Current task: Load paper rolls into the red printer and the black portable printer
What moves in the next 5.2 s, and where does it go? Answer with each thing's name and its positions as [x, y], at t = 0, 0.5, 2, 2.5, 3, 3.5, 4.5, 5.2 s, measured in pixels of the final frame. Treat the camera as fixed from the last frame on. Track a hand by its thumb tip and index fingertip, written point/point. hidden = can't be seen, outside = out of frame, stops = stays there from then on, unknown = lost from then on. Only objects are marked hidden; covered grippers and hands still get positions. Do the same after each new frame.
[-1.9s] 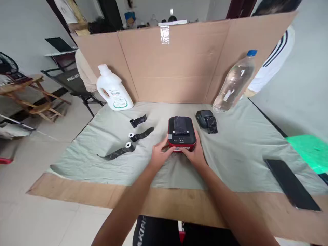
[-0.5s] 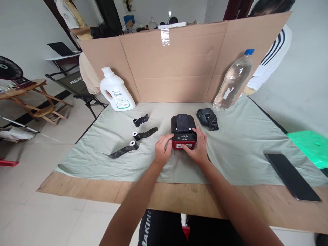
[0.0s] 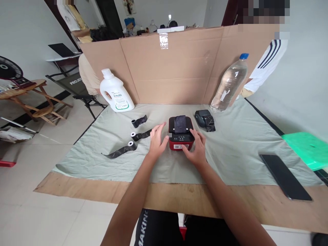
black paper roll: hidden hidden [181, 131] [171, 128] [136, 123] stops
black paper roll: [138, 136] [138, 136] [138, 136] [138, 136] [138, 136] [138, 136] [139, 135] [163, 128]
left hand: [169, 136]/[166, 124] [179, 137]/[176, 122] [178, 128]/[184, 129] [168, 128]/[169, 122] [137, 123]/[131, 124] [133, 128]/[131, 127] [135, 134]/[131, 131] [160, 120]/[160, 114]
right hand: [183, 144]/[193, 129] [185, 145]/[192, 130] [195, 141]/[199, 130] [195, 140]/[197, 130] stops

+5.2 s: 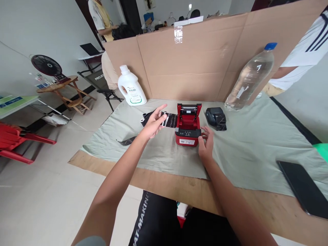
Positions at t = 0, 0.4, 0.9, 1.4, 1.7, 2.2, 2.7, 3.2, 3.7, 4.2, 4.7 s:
black paper roll: [168, 120] [193, 123] [192, 126] [190, 126] [186, 124] hidden hidden hidden hidden hidden hidden
left hand: [168, 114]/[169, 108] [196, 124]/[196, 121] [187, 127]/[193, 124] [189, 134]/[194, 132] [186, 137]/[191, 134] [190, 141]/[193, 136] [179, 126]/[178, 122] stops
right hand: [200, 137]/[204, 127] [199, 137]/[204, 127] [200, 137]/[204, 127] [201, 137]/[204, 127] [201, 113]/[204, 106] [199, 126]/[203, 118] [198, 125]/[201, 119] [198, 125]/[200, 121] [199, 128]/[202, 121] stops

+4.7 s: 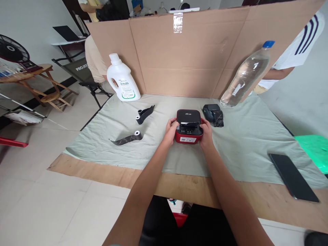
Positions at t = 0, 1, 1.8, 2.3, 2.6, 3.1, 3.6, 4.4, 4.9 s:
red printer with black lid: [189, 126] [184, 111] [184, 106] stops
black portable printer: [213, 114] [213, 114] [210, 111] [194, 136] [195, 138] [197, 140] stops
left hand: [179, 123]/[177, 119] [177, 113]/[175, 105] [176, 114]/[171, 108] [184, 136]/[185, 130] [185, 138]/[187, 131] [184, 142]/[187, 137] [183, 143]/[186, 138] stops
right hand: [200, 125]/[200, 119] [188, 120]/[192, 108] [207, 118]/[222, 107] [190, 145]/[206, 127] [188, 146]/[207, 130] [198, 140]/[213, 129] [213, 135]/[210, 126] [215, 133]/[210, 126] [212, 134]/[209, 127]

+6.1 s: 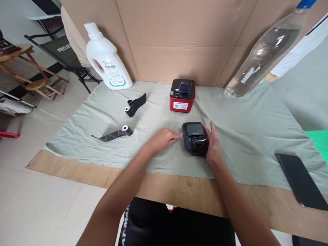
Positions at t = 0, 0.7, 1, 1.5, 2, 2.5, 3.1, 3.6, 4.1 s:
black paper roll: hidden hidden hidden hidden [193, 132] [192, 131] [194, 128] [194, 127] [193, 123]
left hand: [177, 138]/[184, 138] [177, 139]/[184, 135] [176, 135]/[184, 130] [176, 135]/[185, 129] [177, 131]/[182, 119] [176, 132]/[182, 122] [176, 133]/[182, 120] [177, 136]/[187, 127] [177, 136]/[185, 127]
right hand: [215, 130]/[211, 121] [214, 130]/[211, 121] [214, 130]/[211, 121] [211, 131]/[209, 121] [208, 131]/[207, 121] [198, 127]/[195, 125] [197, 128]/[194, 124] [196, 128]/[192, 124] [197, 124]/[194, 119]

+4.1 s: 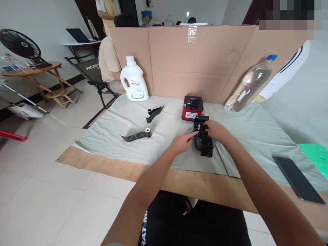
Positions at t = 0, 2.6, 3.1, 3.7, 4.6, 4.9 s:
black portable printer: [201, 138] [201, 126] [204, 135] [203, 134] [204, 137] [204, 139]
black paper roll: [152, 115] [213, 126] [204, 134] [203, 132] [205, 135] hidden
black paper roll: [202, 129] [147, 127] stops
left hand: [190, 139]/[197, 132] [197, 143]/[202, 134] [199, 145]/[205, 143] [202, 146]/[205, 146] [203, 149]/[206, 150] [202, 149]/[205, 150]
right hand: [207, 130]/[203, 126] [220, 125]/[220, 120] [207, 133]/[201, 129] [206, 130]/[201, 128] [211, 127]/[208, 125] [206, 134]/[204, 130]

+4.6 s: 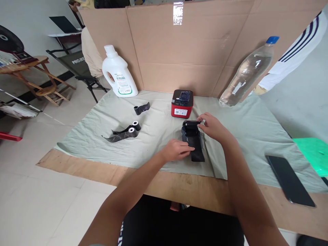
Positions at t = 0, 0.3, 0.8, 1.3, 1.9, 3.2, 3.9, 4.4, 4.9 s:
red printer with black lid: [182, 104] [182, 104] [182, 104] [182, 104] [182, 104] [189, 131] stops
black portable printer: [192, 137] [191, 138] [191, 138] [197, 130] [206, 112] [213, 117] stops
left hand: [190, 150]/[194, 150] [189, 150]/[192, 150] [189, 150]/[193, 150] [190, 151]/[188, 151] [186, 144]/[186, 130] [180, 144]/[177, 132] [178, 140]/[181, 133] [175, 140]/[181, 136] [175, 141]/[180, 136]
right hand: [199, 125]/[196, 123] [194, 133]/[193, 128] [192, 134]/[191, 126] [190, 131]/[200, 119] [202, 116]/[210, 104] [187, 146]/[202, 129] [189, 144]/[209, 125] [189, 145]/[206, 127] [188, 146]/[203, 130]

